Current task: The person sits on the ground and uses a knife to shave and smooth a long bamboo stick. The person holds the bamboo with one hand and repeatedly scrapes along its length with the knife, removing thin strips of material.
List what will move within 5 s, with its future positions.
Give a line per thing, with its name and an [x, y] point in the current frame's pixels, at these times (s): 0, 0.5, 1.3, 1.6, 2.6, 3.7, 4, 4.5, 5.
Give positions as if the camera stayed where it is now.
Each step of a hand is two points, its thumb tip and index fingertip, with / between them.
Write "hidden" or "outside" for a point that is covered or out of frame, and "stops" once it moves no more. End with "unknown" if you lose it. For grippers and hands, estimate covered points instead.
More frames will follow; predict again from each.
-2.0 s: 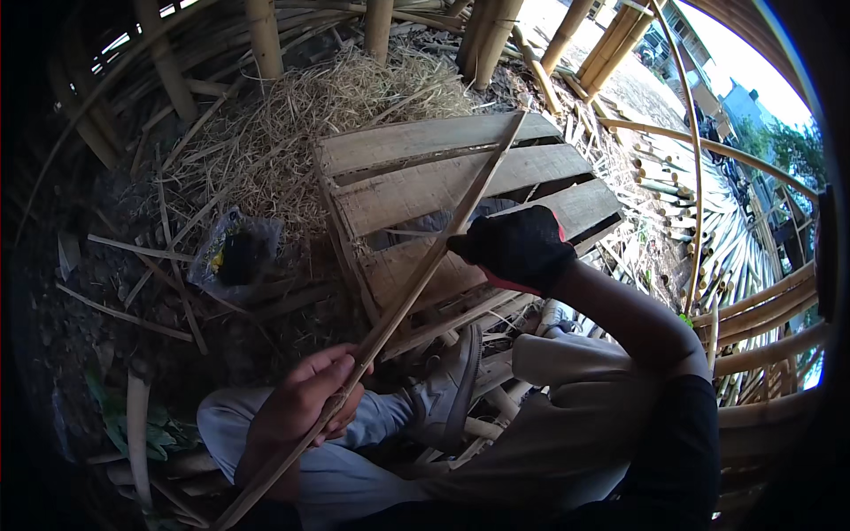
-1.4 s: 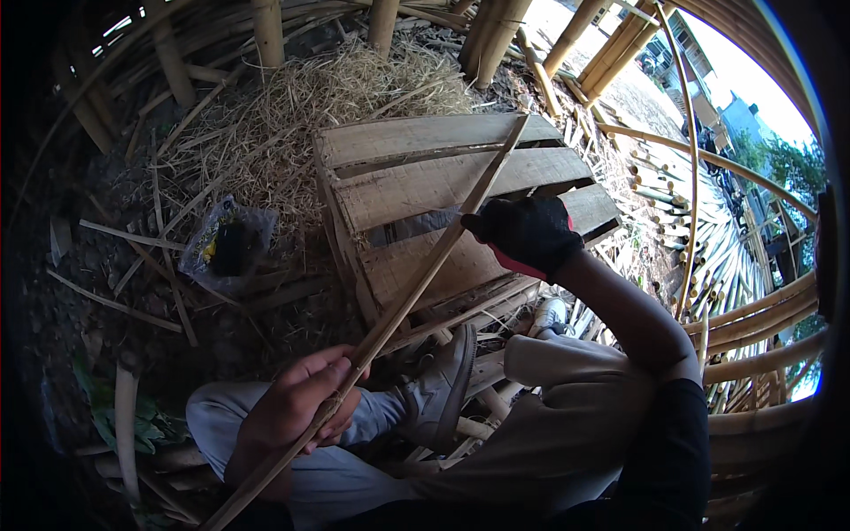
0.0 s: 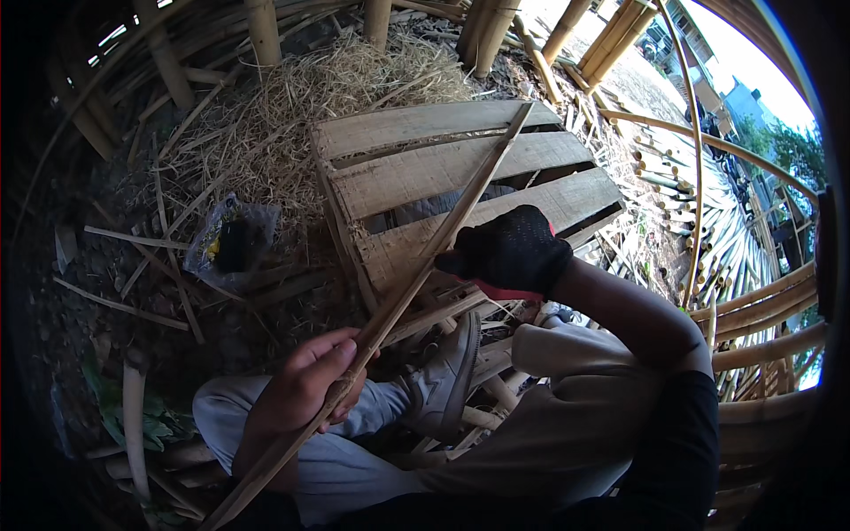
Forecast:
knife with pink handle: [438, 260] [415, 288] [418, 278] [421, 280] [442, 238] [465, 205] [446, 244] [481, 191] [443, 238]
left hand: [350, 341]/[375, 357] [347, 337]/[375, 354] [344, 335]/[374, 352] [343, 340]/[371, 359] [347, 337]/[372, 355] [345, 348]/[370, 363] [347, 349]/[373, 363] [343, 332]/[375, 358] [299, 299]/[387, 351]
right hand: [454, 281]/[437, 272] [453, 278]/[446, 271] [447, 288]/[453, 279] [453, 283]/[459, 273] [458, 267]/[472, 253] [483, 218]/[475, 208] [469, 250]/[487, 243] [480, 218]/[497, 219] [471, 258]/[468, 250]

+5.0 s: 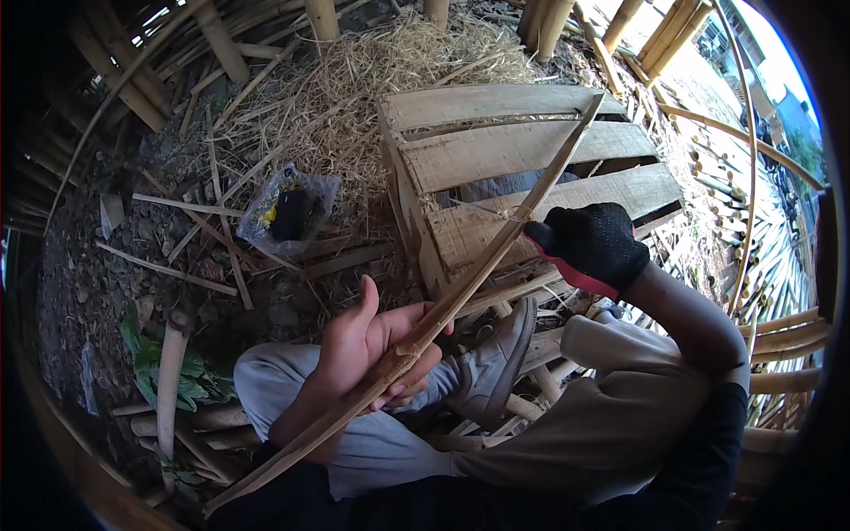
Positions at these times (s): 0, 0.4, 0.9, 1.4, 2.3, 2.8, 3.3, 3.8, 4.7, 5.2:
long split bamboo stick: [461, 295] [449, 298] [450, 298] [442, 301] [442, 300] [453, 289] [463, 282] [453, 282] [448, 274] [457, 278]
knife with pink handle: [513, 219] [480, 257] [392, 252] [375, 251] [384, 245] [493, 202] [466, 239] [502, 212] [529, 163] [533, 178]
left hand: [366, 269]/[451, 329] [359, 267]/[453, 326] [358, 275]/[451, 321] [347, 270]/[435, 316] [354, 269]/[415, 324] [403, 308]/[460, 315] [401, 307]/[460, 318] [407, 323]/[427, 337] [398, 302]/[414, 330] [395, 310]/[412, 354]
right hand: [540, 242]/[536, 234] [508, 273]/[516, 280] [418, 316]/[398, 324] [397, 353]/[372, 323] [389, 307]/[391, 317] [490, 252]/[486, 226] [480, 265]/[482, 244] [509, 233]/[512, 208] [541, 193]/[542, 224] [548, 193]/[554, 237]

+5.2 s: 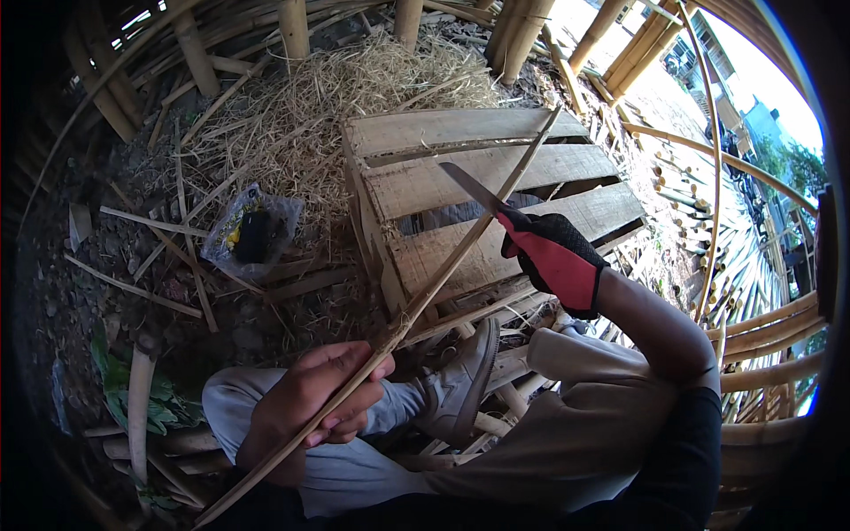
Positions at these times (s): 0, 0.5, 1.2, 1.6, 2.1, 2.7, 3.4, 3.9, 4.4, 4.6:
long split bamboo stick: [417, 305] [419, 301] [433, 275] [429, 278] [417, 291] [414, 288] [411, 300] stops
knife with pink handle: [491, 203] [501, 184] [488, 192] [480, 203] [457, 227] [476, 201] [450, 240] [448, 241] [449, 236] [434, 256]
left hand: [357, 338]/[376, 381] [367, 332]/[380, 367] [356, 330]/[381, 350] [358, 332]/[372, 363] [360, 339]/[374, 358] [364, 332]/[376, 353] stops
right hand: [506, 218]/[512, 260] [505, 206]/[495, 221] [504, 211]/[495, 220] [495, 204]/[501, 241] [483, 222]/[496, 263] [490, 203]/[498, 251] [469, 230]/[484, 270] [487, 238]/[483, 272] [474, 255]/[475, 289] [463, 255]/[465, 292]

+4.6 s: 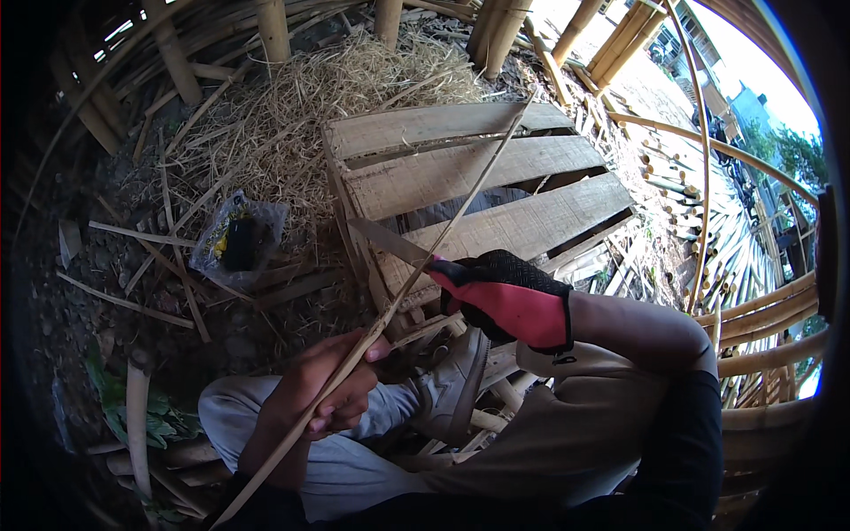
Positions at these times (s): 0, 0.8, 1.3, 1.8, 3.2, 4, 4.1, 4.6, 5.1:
long split bamboo stick: [398, 299] [396, 300] [398, 301] [395, 301] [430, 286] [418, 283] [411, 281] [416, 283] [408, 279]
knife with pink handle: [421, 258] [428, 230] [431, 233] [391, 290] [482, 156] [450, 225] [463, 203] [442, 234] [438, 230]
left hand: [357, 339]/[371, 353] [353, 328]/[369, 354] [360, 332]/[371, 354] [350, 329]/[367, 357] [358, 342]/[404, 355] [365, 337]/[385, 347] [366, 340]/[382, 350] [367, 341]/[381, 354] [363, 335]/[378, 346]
right hand: [450, 255]/[455, 291] [448, 270]/[444, 302] [439, 278]/[442, 314] [422, 321]/[431, 348] [497, 186]/[494, 177] [473, 220]/[478, 258] [472, 247]/[477, 275] [474, 234]/[479, 264] [465, 243]/[468, 273]

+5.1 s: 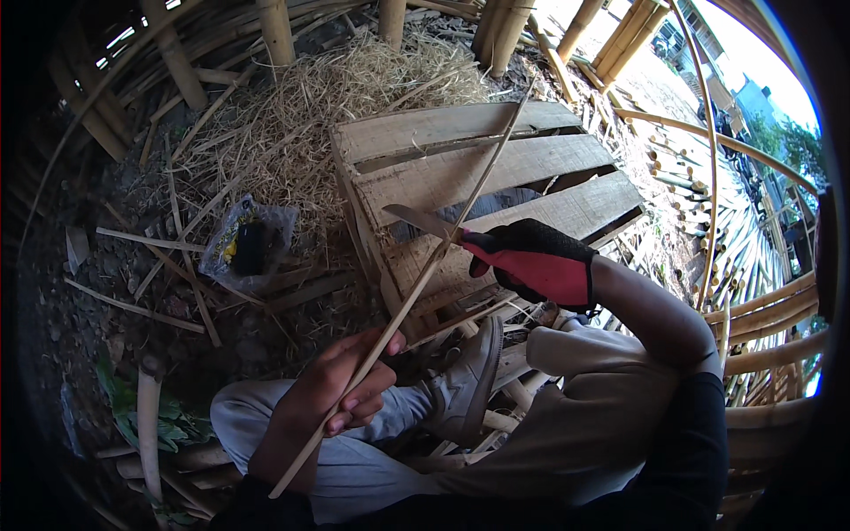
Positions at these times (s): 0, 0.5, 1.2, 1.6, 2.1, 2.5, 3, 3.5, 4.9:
long split bamboo stick: [421, 283] [425, 277] [425, 279] [432, 275] [448, 287] [450, 274] [448, 255] [439, 267] [441, 279]
knife with pink handle: [450, 232] [452, 226] [458, 236] [469, 238] [474, 258] [471, 251] [477, 240] [463, 237] [476, 242]
left hand: [376, 340]/[391, 350] [379, 338]/[394, 348] [381, 344]/[395, 352] [384, 335]/[399, 348] [407, 341]/[424, 366] [400, 345]/[416, 370] [383, 329]/[404, 356] [391, 331]/[408, 355] [405, 332]/[418, 345]
right hand: [478, 245]/[481, 275] [467, 250]/[476, 238] [476, 255]/[485, 253] [462, 251]/[465, 249] [468, 230]/[495, 279] [477, 209]/[495, 267] [494, 199]/[485, 269] [476, 241]/[478, 261] [490, 251]/[489, 237]

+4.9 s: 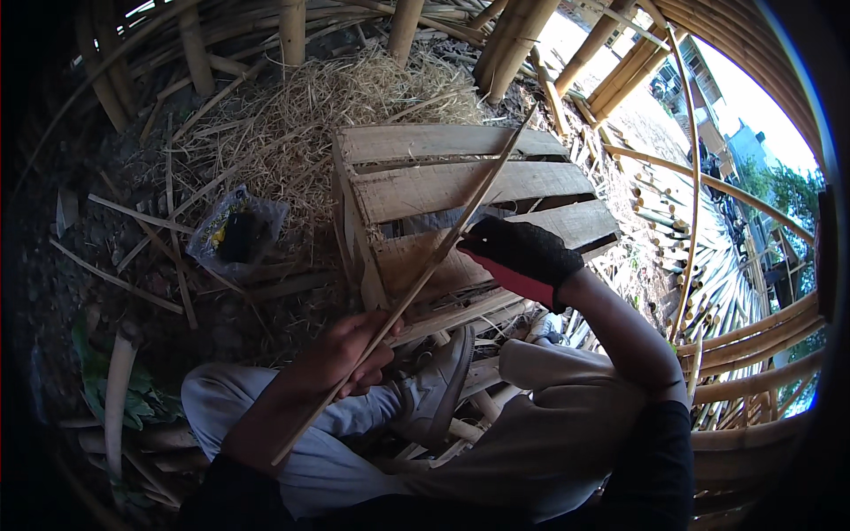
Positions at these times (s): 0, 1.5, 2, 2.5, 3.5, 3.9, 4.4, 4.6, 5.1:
long split bamboo stick: [425, 276] [408, 278] [389, 273] [430, 274] [405, 253] [410, 239] [404, 231] [402, 232] [450, 272]
knife with pink handle: [462, 236] [530, 194] [493, 191] [493, 191] [493, 191] [493, 191] [493, 191] [493, 191] hidden
left hand: [386, 322]/[398, 336] [372, 317]/[387, 329] [359, 305]/[375, 325] [383, 319]/[399, 346] [375, 298]/[390, 327] [374, 307]/[387, 324] [368, 310]/[378, 309] [362, 301]/[383, 320] [402, 329]/[417, 352]
right hand: [472, 257]/[471, 246] [531, 208]/[531, 209] [497, 208]/[523, 198] [492, 196]/[457, 195] [486, 214]/[471, 193] [489, 186]/[494, 170] [474, 199]/[454, 213] [551, 160]/[509, 146] [518, 169]/[475, 195]

